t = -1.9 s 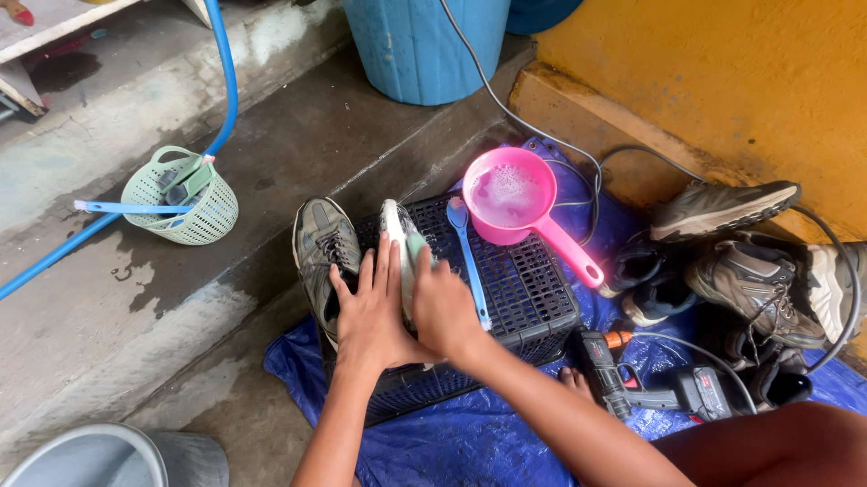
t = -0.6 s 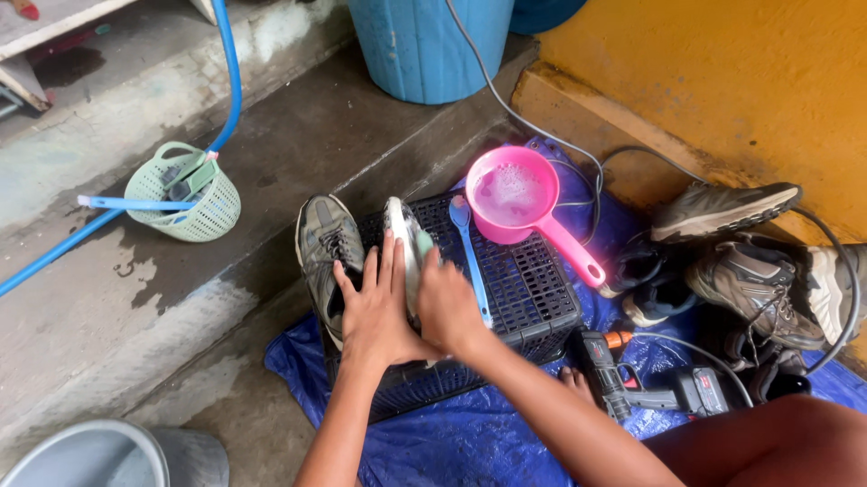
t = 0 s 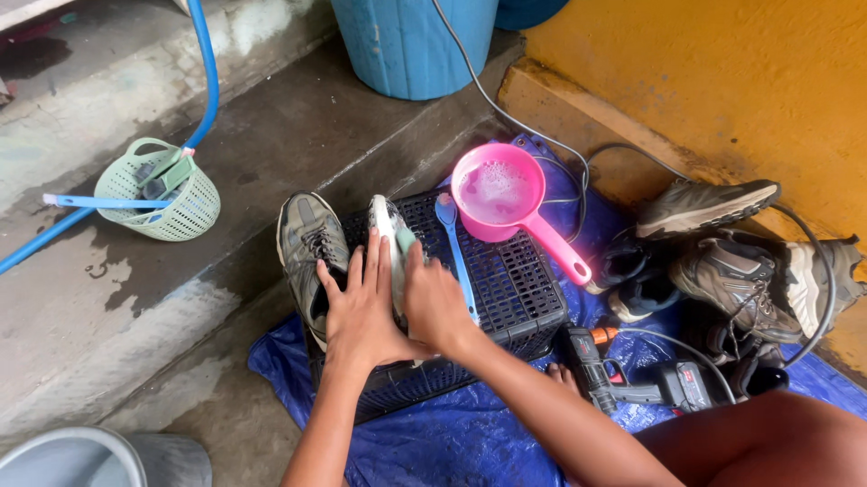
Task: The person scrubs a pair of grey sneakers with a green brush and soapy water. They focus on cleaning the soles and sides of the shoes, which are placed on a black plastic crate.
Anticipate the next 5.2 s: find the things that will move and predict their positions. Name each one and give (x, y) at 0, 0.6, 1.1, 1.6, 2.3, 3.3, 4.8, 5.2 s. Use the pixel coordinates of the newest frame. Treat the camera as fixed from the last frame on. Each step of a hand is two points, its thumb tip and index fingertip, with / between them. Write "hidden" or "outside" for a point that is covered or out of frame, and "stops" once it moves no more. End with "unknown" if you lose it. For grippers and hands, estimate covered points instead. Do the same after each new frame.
green scrub brush: (409, 248) (412, 239) (420, 269) (418, 250) (402, 215) (398, 206) (384, 213) (385, 216)
right hand: (415, 278)/(422, 244) (417, 267)/(423, 241) (426, 299)/(432, 272) (421, 279)/(429, 252) (405, 243)/(414, 214) (400, 228)/(403, 202) (387, 238)/(387, 207) (391, 243)/(389, 214)

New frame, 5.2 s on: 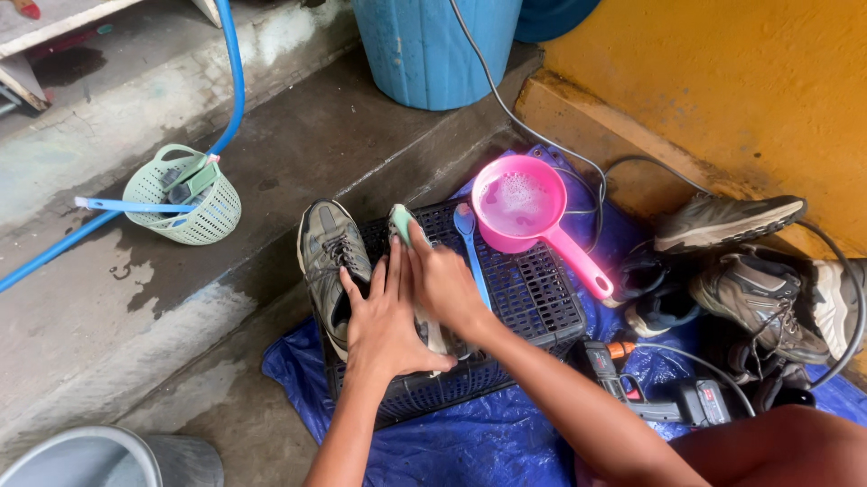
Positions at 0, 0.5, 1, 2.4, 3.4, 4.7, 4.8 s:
green scrub brush: (405, 226) (403, 207) (411, 215) (451, 264) (470, 226) (441, 264) (439, 251)
grey sneaker with white sole: (417, 291) (426, 292) (424, 289) (424, 303) (437, 299) stops
left hand: (452, 366)/(408, 252) (449, 367)/(408, 251) (450, 366)/(404, 250) (375, 294)/(398, 257) (460, 302)/(427, 307) (451, 329)/(413, 238) (456, 328)/(413, 237)
right hand: (411, 253)/(408, 224) (407, 224)/(403, 198) (415, 237)/(417, 208) (446, 309)/(458, 255) (459, 243)/(468, 210) (451, 301)/(439, 258) (452, 279)/(441, 245)

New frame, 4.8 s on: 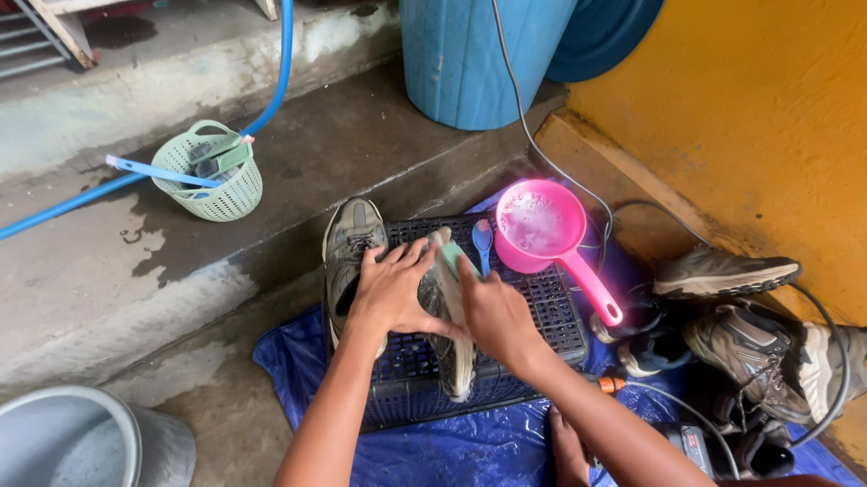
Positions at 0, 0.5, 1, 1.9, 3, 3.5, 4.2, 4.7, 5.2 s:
green scrub brush: (458, 264) (443, 236) (448, 236) (454, 232) (444, 233) (435, 223) (442, 256) (447, 249) (449, 240)
right hand: (467, 293)/(459, 258) (446, 270)/(449, 231) (456, 267)/(451, 229) (458, 263)/(456, 226) (458, 254)/(452, 232) (439, 242)/(439, 225) (440, 298)/(451, 257) (430, 323)/(455, 249) (457, 267)/(454, 236)

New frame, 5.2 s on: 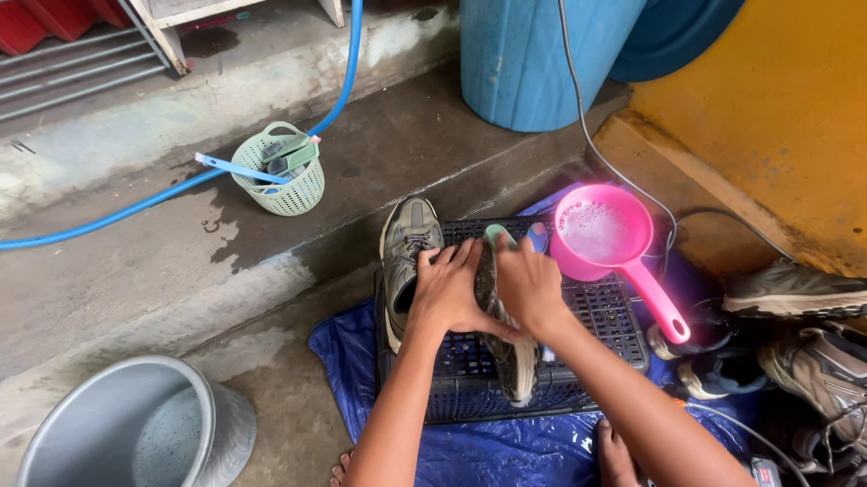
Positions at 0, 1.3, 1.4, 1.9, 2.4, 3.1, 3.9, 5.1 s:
green scrub brush: (500, 242) (485, 222) (491, 232) (482, 226) (487, 228) (496, 256) (487, 259) (485, 230)
left hand: (520, 341)/(480, 245) (521, 343)/(479, 249) (519, 342)/(477, 247) (513, 343)/(481, 251) (517, 343)/(477, 249) (513, 341)/(476, 246) (494, 332)/(474, 246) (520, 342)/(479, 247)
right hand: (507, 270)/(505, 239) (489, 234)/(487, 221) (496, 255)/(495, 229) (481, 239)/(484, 231) (487, 247)/(488, 228) (494, 297)/(500, 251) (493, 295)/(490, 255) (488, 249)/(482, 225)

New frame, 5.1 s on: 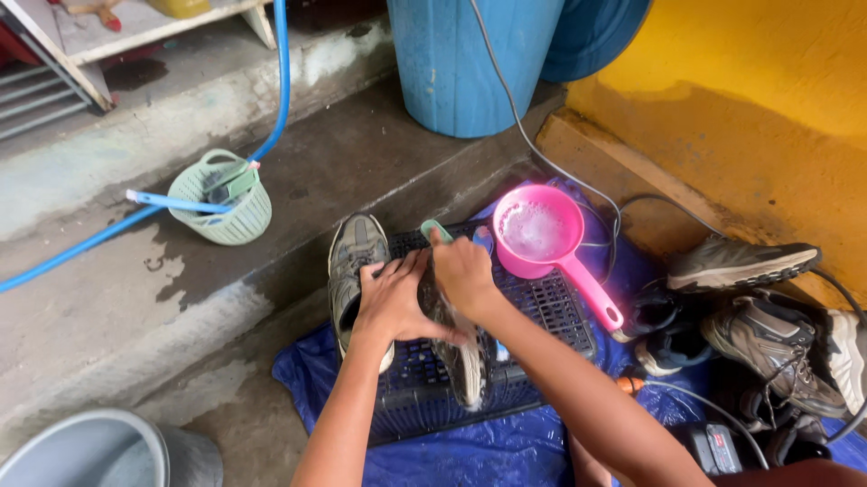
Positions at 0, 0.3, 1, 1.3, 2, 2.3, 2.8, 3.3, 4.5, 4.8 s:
green scrub brush: (436, 237) (446, 255) (433, 238) (444, 262) (446, 247) (443, 250) (449, 259) (457, 271) (463, 280) (450, 235)
right hand: (440, 255)/(433, 232) (448, 284)/(443, 249) (437, 260)/(430, 234) (449, 293)/(444, 259) (452, 276)/(443, 243) (446, 280)/(442, 245) (454, 290)/(455, 252) (434, 323)/(458, 262) (460, 324)/(460, 269) (451, 260)/(447, 224)

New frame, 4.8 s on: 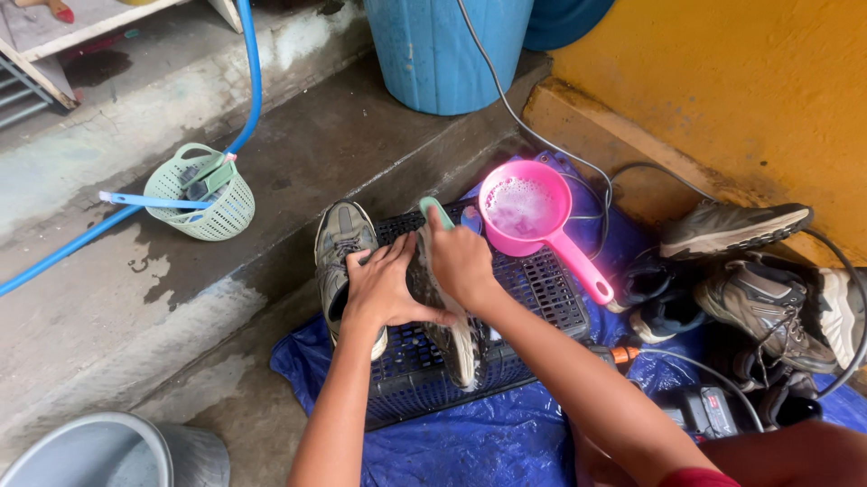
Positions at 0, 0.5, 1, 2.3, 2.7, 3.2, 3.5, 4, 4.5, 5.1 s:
green scrub brush: (436, 218) (435, 243) (419, 224) (422, 217) (430, 226) (422, 217) (434, 254) (425, 248) (437, 242) (424, 223)
left hand: (459, 322)/(413, 236) (456, 322)/(412, 235) (456, 321)/(415, 238) (458, 324)/(411, 243) (463, 324)/(412, 240) (461, 322)/(405, 243) (443, 312)/(402, 239) (448, 312)/(404, 238) (458, 319)/(406, 238) (460, 320)/(404, 243)
right hand: (439, 243)/(433, 207) (440, 277)/(431, 239) (416, 241)/(418, 222) (417, 236)/(421, 213) (431, 254)/(430, 222) (424, 238)/(423, 215) (428, 299)/(437, 252) (441, 276)/(423, 246) (443, 300)/(441, 238) (432, 247)/(424, 218)

